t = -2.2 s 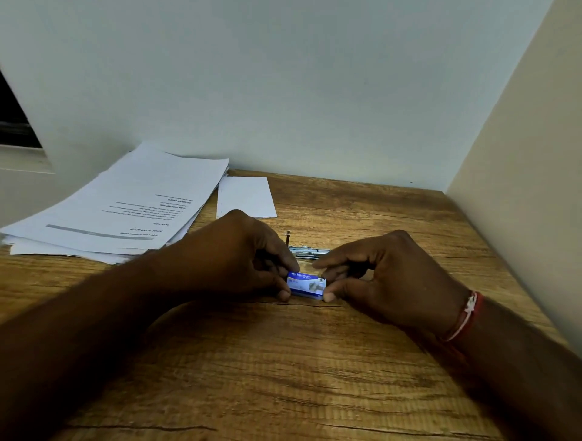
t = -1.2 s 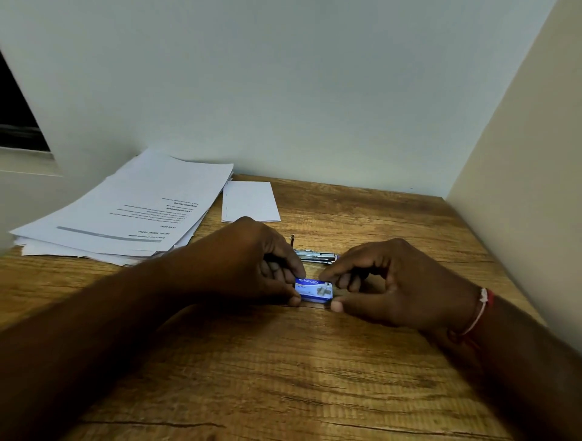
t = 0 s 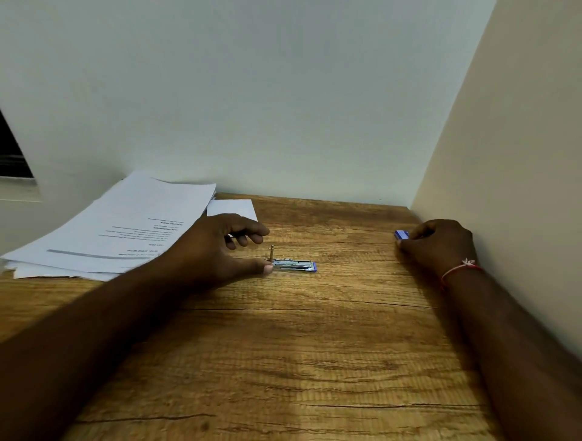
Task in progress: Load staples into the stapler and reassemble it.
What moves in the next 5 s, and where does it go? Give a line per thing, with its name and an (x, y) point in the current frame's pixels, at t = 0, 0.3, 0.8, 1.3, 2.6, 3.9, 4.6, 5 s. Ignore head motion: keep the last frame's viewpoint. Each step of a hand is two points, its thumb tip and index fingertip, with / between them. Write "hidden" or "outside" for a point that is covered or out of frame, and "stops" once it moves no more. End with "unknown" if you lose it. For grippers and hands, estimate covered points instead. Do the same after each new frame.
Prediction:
metal stapler with blue tips: (276, 266) (276, 266) (279, 264) (281, 266) (288, 266) (286, 267) (268, 269) (270, 267)
left hand: (272, 270)/(267, 233) (270, 276)/(269, 239) (274, 259)/(274, 238) (278, 259)/(279, 248) (284, 258)/(290, 246) (289, 272)/(295, 262) (258, 290)/(257, 268) (241, 261)/(237, 262)
right hand: (402, 243)/(410, 240) (390, 222)/(403, 214) (305, 272)/(302, 249) (306, 267)/(298, 260) (310, 265)/(306, 261) (309, 268)/(308, 254) (306, 271)/(305, 260) (308, 268)/(310, 263)

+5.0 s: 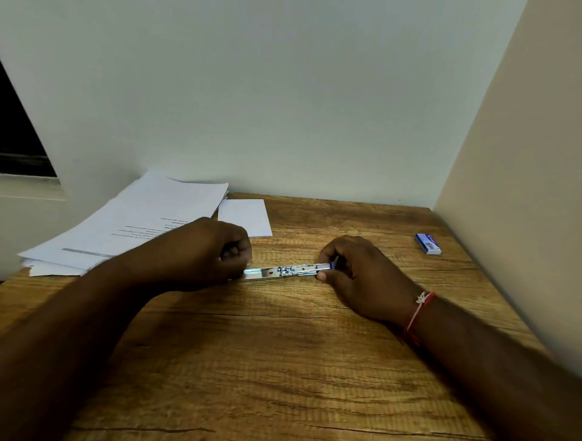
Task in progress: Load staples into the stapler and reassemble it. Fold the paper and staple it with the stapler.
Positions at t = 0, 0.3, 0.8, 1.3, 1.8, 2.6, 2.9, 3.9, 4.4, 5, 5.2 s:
metal stapler with blue tips: (278, 272) (281, 268) (299, 261) (297, 265) (301, 266) (295, 269) (297, 269) (324, 249) (328, 252) stops
small white folded paper: (245, 217) (245, 217) (245, 217) (245, 217) (245, 217) (245, 217) (245, 217) (245, 217) (247, 235) (257, 214) (274, 226)
left hand: (248, 264)/(244, 265) (252, 277)/(252, 265) (287, 265)/(287, 250) (303, 284)/(312, 267) (308, 281)/(297, 278) (305, 284)/(303, 250) (305, 281)/(299, 250) (244, 240)/(242, 236) (237, 241)/(245, 242) (255, 211)/(257, 218) (262, 222)/(264, 235)
right hand: (319, 274)/(322, 267) (324, 269)/(324, 263) (317, 265)/(316, 255) (323, 265)/(314, 249) (308, 279)/(307, 251) (304, 291)/(303, 246) (311, 285)/(307, 253) (306, 242)/(316, 223) (264, 244)/(289, 225) (300, 220)/(303, 227) (321, 225)/(314, 232)

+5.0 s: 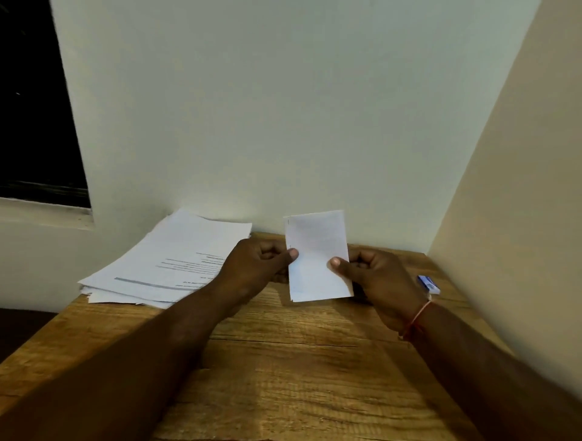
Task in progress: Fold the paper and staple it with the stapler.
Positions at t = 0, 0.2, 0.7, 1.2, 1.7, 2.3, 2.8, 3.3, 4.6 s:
small white folded paper: (318, 256) (334, 266) (346, 265) (341, 259) (357, 253) (346, 261) (349, 263) (349, 269) (342, 294)
left hand: (294, 251)/(293, 257) (300, 261)/(301, 272) (298, 263)/(300, 264) (299, 253)/(298, 259) (307, 257)/(306, 260) (323, 271)/(317, 255) (313, 250)/(310, 251) (312, 261)/(298, 228) (320, 269)/(322, 269)
right hand: (334, 260)/(334, 266) (350, 265)/(342, 271) (351, 271)/(346, 269) (352, 268)/(345, 266) (355, 264)/(350, 268) (348, 275)/(342, 274) (342, 274)/(344, 277) (340, 278)/(345, 280) (323, 294)/(330, 266)

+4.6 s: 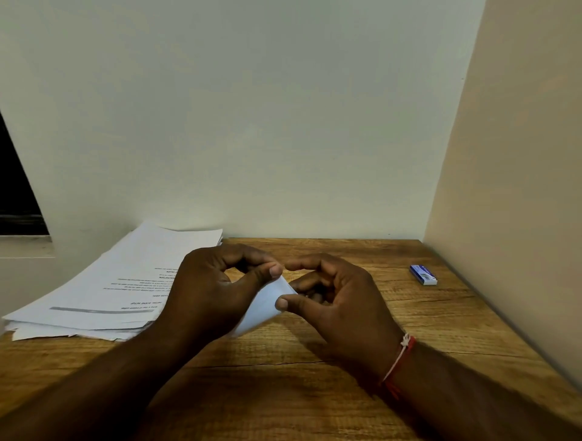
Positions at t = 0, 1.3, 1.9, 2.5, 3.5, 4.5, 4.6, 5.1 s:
small white folded paper: (261, 301) (252, 291) (258, 287) (263, 289) (272, 294) (284, 282) (284, 278) (283, 277)
left hand: (276, 271)/(275, 270) (264, 257)/(263, 260) (267, 259)/(267, 263) (273, 260)/(270, 261) (286, 271)/(289, 273) (266, 284)/(260, 281) (263, 272)/(260, 272) (283, 287)/(274, 261)
right hand: (283, 300)/(290, 266) (287, 298)/(291, 284) (290, 294)/(285, 284) (290, 293)/(297, 268) (287, 295)/(290, 292) (310, 282)/(314, 283) (310, 281)/(316, 286) (306, 276)/(311, 281)

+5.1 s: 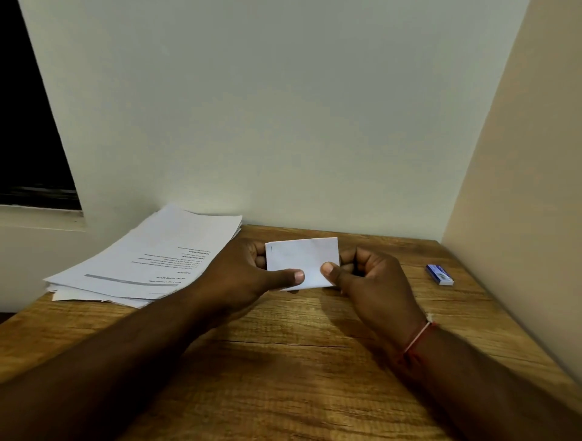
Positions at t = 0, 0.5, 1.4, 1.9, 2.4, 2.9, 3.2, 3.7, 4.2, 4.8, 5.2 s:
small white folded paper: (303, 264) (310, 267) (307, 253) (292, 250) (317, 236) (313, 243) (302, 257) (304, 260) (302, 269) (304, 251) (304, 250)
left hand: (303, 273)/(295, 248) (308, 280)/(300, 250) (303, 269)/(299, 241) (311, 278)/(300, 242) (302, 259)/(292, 232) (300, 274)/(286, 229) (303, 285)/(305, 239) (297, 271)/(303, 258) (300, 284)/(302, 257) (296, 238)/(301, 239) (256, 209)/(304, 236)
right hand: (325, 265)/(330, 269) (305, 290)/(323, 247) (332, 271)/(341, 250) (322, 269)/(325, 248) (340, 256)/(340, 237) (340, 261)/(336, 249) (330, 271)/(322, 255) (327, 273)/(327, 262) (326, 274)/(325, 261) (324, 274)/(340, 219) (320, 291)/(341, 214)

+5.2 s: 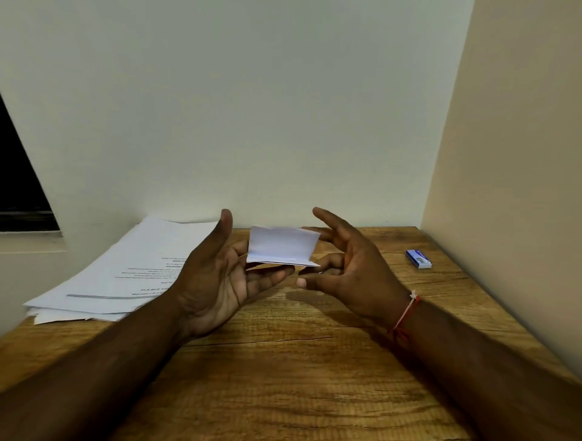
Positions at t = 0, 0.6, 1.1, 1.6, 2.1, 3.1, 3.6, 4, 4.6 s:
metal stapler with blue tips: hidden hidden hidden (332, 274) (321, 283) (295, 303) (294, 274) (295, 265) (296, 260)
small white folded paper: (282, 248) (289, 255) (286, 267) (253, 254) (251, 253) (259, 261) (253, 257) (259, 256) (270, 263)
left hand: (230, 213)/(282, 234) (229, 213)/(286, 250) (268, 233)/(287, 251) (248, 234)/(252, 233) (241, 230)/(252, 234) (253, 240)/(260, 242) (251, 237)/(254, 237) (266, 255)/(257, 237) (268, 264)/(273, 246)
right hand: (301, 286)/(315, 210) (302, 282)/(308, 222) (305, 272)/(304, 232) (318, 288)/(332, 260) (328, 265)/(325, 268) (309, 309)/(295, 296) (298, 267)/(294, 276) (300, 258)/(285, 260) (302, 265)/(303, 257)

